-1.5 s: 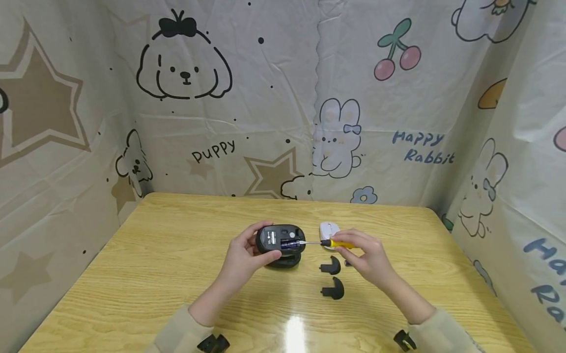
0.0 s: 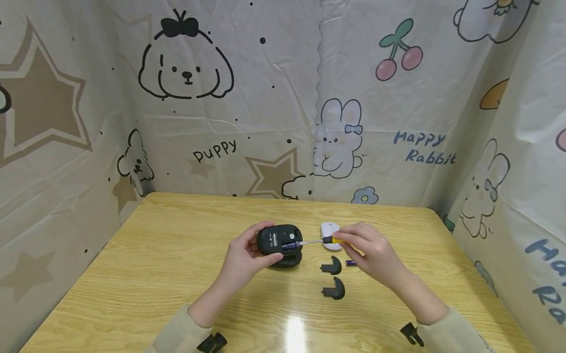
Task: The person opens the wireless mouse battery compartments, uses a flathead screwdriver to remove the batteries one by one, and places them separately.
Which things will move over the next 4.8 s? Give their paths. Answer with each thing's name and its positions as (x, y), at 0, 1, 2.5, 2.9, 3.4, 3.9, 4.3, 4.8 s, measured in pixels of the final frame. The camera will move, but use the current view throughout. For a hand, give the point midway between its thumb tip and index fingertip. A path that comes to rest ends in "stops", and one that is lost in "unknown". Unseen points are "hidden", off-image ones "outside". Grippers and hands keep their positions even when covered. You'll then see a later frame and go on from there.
yellow-handled screwdriver: (331, 239) (328, 242) (331, 242) (346, 233) (359, 227) (368, 229) (373, 233) (373, 237)
right hand: (334, 238) (331, 242) (333, 242) (345, 233) (358, 227) (369, 228) (373, 231) (371, 235)

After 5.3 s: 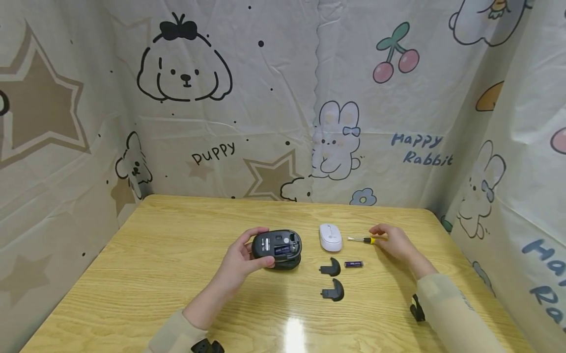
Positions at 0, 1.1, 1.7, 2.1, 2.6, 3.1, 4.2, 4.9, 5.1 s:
black wireless mouse: (277, 245) (277, 243) (280, 243) (285, 244) (288, 247) (289, 249) (286, 251) (280, 255) (279, 259)
dark purple battery: (284, 250) (285, 248) (288, 248) (293, 249) (297, 252) (299, 254) (301, 255) (328, 254) (336, 254)
left hand: (272, 242) (272, 239) (275, 238) (279, 240) (283, 243) (285, 245) (281, 246) (275, 254) (275, 257)
right hand: (370, 234) (362, 217) (343, 222) (319, 239) (305, 251) (304, 254) (311, 253) (336, 253) (343, 254)

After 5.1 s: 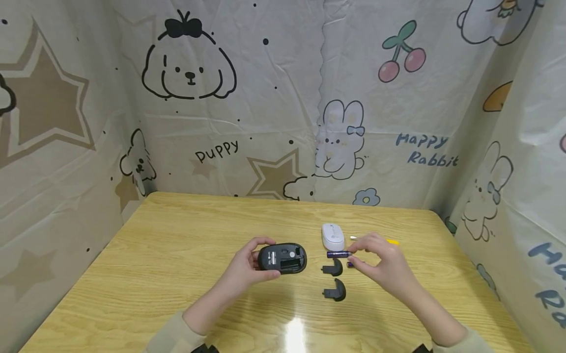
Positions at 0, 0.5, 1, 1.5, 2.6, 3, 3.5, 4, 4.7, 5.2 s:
black wireless mouse: (282, 258) (280, 266) (282, 278) (283, 284) stops
dark purple battery: (339, 254) (352, 269) (359, 276) (358, 284) stops
left hand: (277, 256) (275, 263) (278, 274) (281, 280) (279, 280) (274, 276) (279, 247) (299, 224) (313, 220) (322, 228)
right hand: (346, 254) (358, 266) (365, 272) (364, 279) (362, 284) (361, 278) (352, 255) (346, 233) (342, 222) (340, 228)

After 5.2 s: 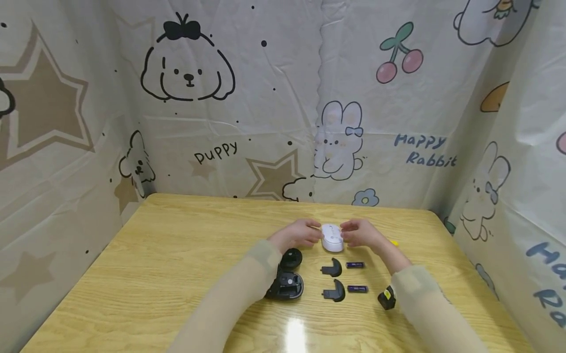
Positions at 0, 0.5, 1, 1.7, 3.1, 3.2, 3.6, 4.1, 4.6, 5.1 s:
white wireless mouse: (332, 237) (332, 236) (330, 231) (328, 219) (312, 227) (311, 233) (304, 242) (302, 250) (306, 255) (307, 255)
left hand: (321, 229) (323, 233) (321, 228) (317, 218) (302, 224) (301, 226) (300, 236) (301, 239) (299, 237) (296, 246)
right hand: (339, 228) (337, 232) (336, 227) (335, 216) (322, 232) (321, 236) (317, 245) stops

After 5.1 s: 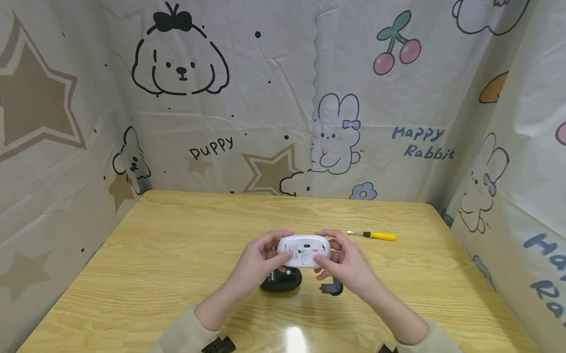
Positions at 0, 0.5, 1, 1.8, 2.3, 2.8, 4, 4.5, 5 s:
white wireless mouse: (303, 251) (303, 254) (302, 255) (296, 258) (293, 261) (284, 261) (282, 257) (282, 256) (280, 250)
white battery cover: (320, 259) (319, 262) (320, 263) (314, 266) (317, 267) (329, 281) (335, 314) (336, 320) (336, 320)
left hand: (293, 242) (292, 245) (291, 246) (285, 249) (283, 250) (274, 250) (272, 246) (271, 246) (268, 240)
right hand: (312, 244) (307, 248) (306, 248) (316, 249) (319, 253) (329, 263) (334, 297) (334, 301) (338, 282)

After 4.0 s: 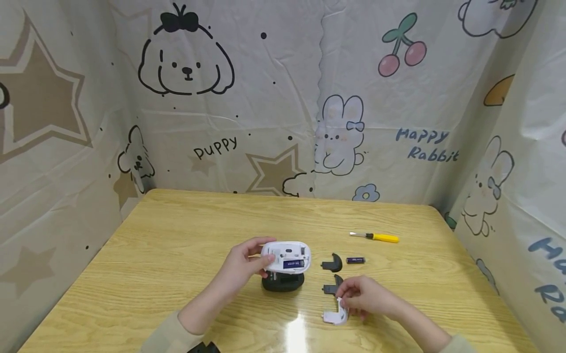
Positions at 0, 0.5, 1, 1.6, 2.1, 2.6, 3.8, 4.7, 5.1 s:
yellow-handled screwdriver: (374, 236) (374, 236) (374, 236) (374, 236) (374, 236) (374, 236) (376, 230) (363, 222) (355, 225)
white wireless mouse: (286, 257) (286, 256) (283, 250) (282, 250) (283, 252) (283, 252) (280, 251) (278, 245) (277, 244)
right hand: (336, 298) (337, 302) (340, 283) (358, 239) (364, 231) (367, 233) (369, 230) (357, 224) (355, 226)

